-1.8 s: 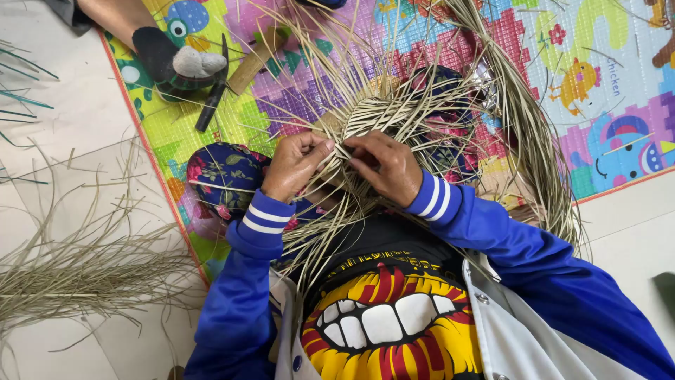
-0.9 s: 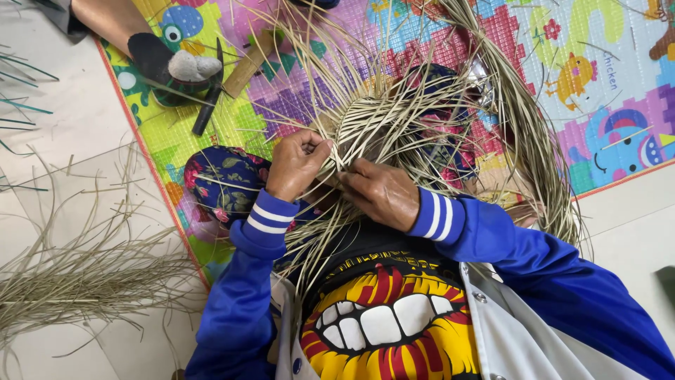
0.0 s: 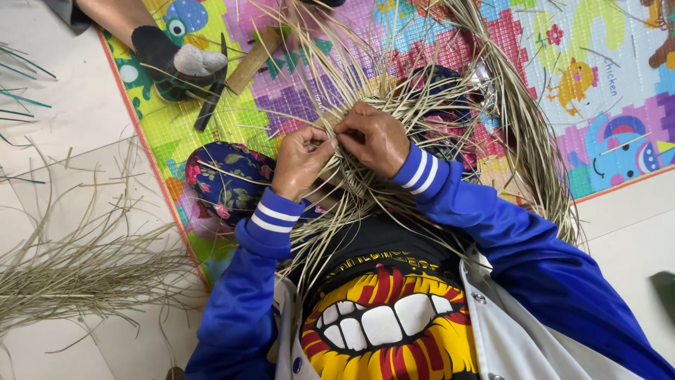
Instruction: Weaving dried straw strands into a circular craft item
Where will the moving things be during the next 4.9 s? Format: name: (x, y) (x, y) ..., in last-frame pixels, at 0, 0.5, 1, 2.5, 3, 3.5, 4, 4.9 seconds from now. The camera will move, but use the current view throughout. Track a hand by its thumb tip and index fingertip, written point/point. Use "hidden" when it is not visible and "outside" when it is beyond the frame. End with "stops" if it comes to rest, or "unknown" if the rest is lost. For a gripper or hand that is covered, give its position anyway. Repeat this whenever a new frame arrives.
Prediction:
left hand: (337, 144)/(332, 140) (333, 141)/(330, 140) (337, 142)/(332, 140) (324, 149)/(326, 147) (324, 150)/(326, 146) (325, 147)/(329, 146) (329, 148)/(329, 147) (331, 147)/(331, 142)
right hand: (341, 137)/(339, 134) (335, 140)/(338, 134) (322, 170)/(318, 167) (337, 137)/(340, 129) (330, 147)/(329, 129) (343, 155)/(344, 151) (358, 166)/(357, 154) (335, 106)/(341, 99)

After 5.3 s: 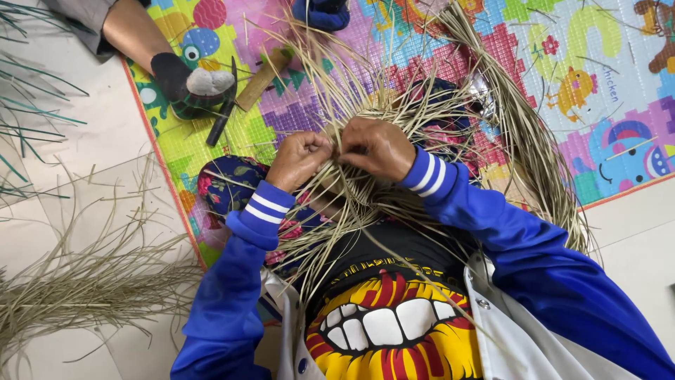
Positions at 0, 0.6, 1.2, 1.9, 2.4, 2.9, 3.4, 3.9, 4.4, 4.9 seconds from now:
right hand: (340, 159)/(345, 156) (351, 140)/(353, 137) (333, 136)/(333, 133) (346, 143)/(347, 143) (333, 108)/(318, 77) (338, 145)/(340, 133) (350, 166)/(350, 161) (353, 157)/(360, 145) (360, 158)/(372, 144) (335, 127)/(341, 121)

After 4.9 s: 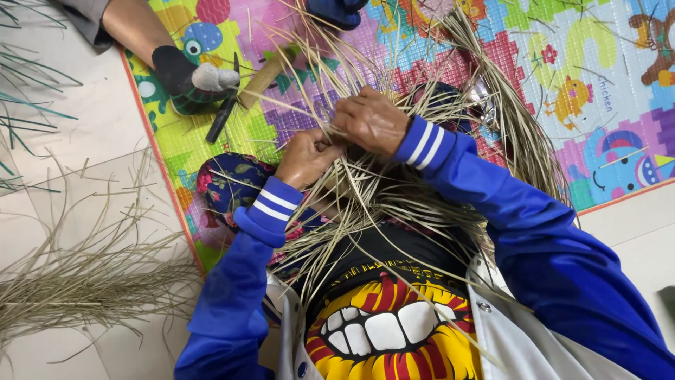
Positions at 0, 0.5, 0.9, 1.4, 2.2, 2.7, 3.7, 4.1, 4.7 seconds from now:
left hand: (342, 148)/(336, 149) (342, 150)/(333, 158) (345, 151)/(341, 149) (344, 151)/(342, 145) (341, 145)/(336, 150) (332, 149)/(330, 149) (326, 160)/(327, 160) (325, 159)/(329, 156) (325, 164)/(330, 155)

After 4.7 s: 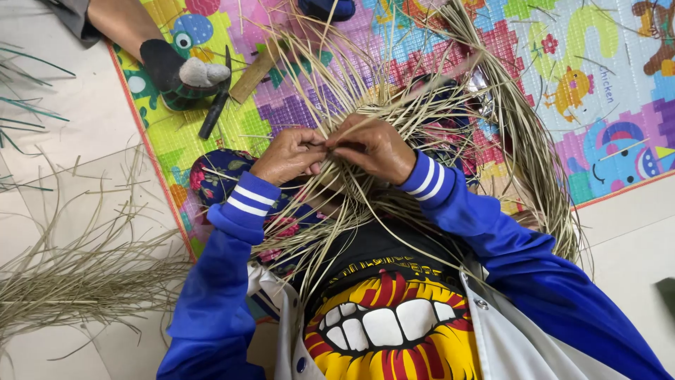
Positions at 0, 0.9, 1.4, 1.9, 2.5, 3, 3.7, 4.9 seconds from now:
left hand: (323, 156)/(328, 147) (327, 154)/(319, 147) (334, 152)/(333, 147) (332, 148)/(324, 144) (330, 146)/(320, 134) (329, 148)/(325, 140) (331, 144)/(331, 147) (331, 146)/(328, 146)
right hand: (332, 153)/(328, 145) (334, 143)/(338, 139) (332, 144)/(338, 140) (333, 143)/(333, 133) (348, 195)/(345, 195) (349, 162)/(346, 142) (347, 154)/(342, 156) (341, 147)/(342, 142)

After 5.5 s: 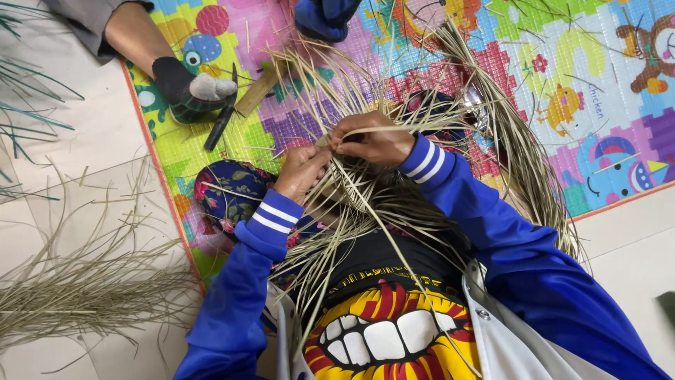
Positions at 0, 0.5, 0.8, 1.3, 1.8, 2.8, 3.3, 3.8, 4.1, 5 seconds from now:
left hand: (326, 153)/(329, 158) (339, 153)/(333, 160) (341, 153)/(335, 159) (337, 156)/(336, 152) (335, 154)/(336, 146) (335, 146)/(331, 158) (339, 147)/(331, 158) (338, 153)/(333, 158) (338, 152)/(335, 158) (338, 162)/(336, 155)
right hand: (334, 150)/(337, 147) (352, 174)/(351, 160) (348, 165)/(350, 160) (334, 89)/(339, 83) (337, 147)/(342, 140) (332, 142)/(339, 134) (334, 144)/(340, 139) (331, 140)/(341, 134) (338, 144)/(347, 138) (330, 148)/(331, 140)

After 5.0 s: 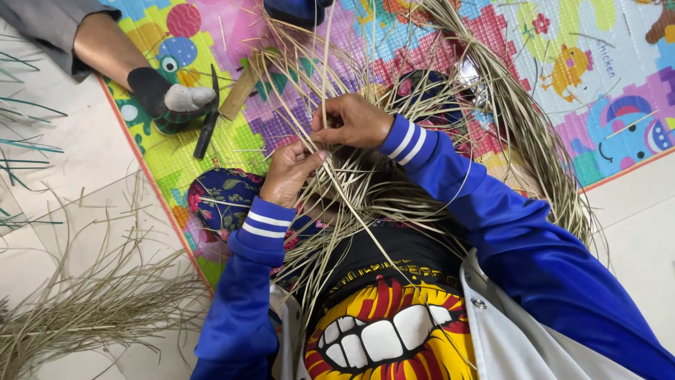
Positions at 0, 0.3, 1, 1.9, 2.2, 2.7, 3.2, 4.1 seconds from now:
left hand: (326, 156)/(324, 149) (326, 157)/(323, 145) (328, 154)/(325, 144) (325, 148)/(322, 144) (331, 148)/(326, 147) (330, 145)/(325, 154) (331, 155)/(325, 145) (331, 143)/(330, 146)
right hand: (316, 143)/(317, 134) (317, 145)/(320, 133) (312, 133)/(322, 132) (356, 164)/(345, 166) (338, 139)/(343, 138) (335, 133)/(335, 132) (335, 20)/(349, 20) (333, 156)/(339, 157)

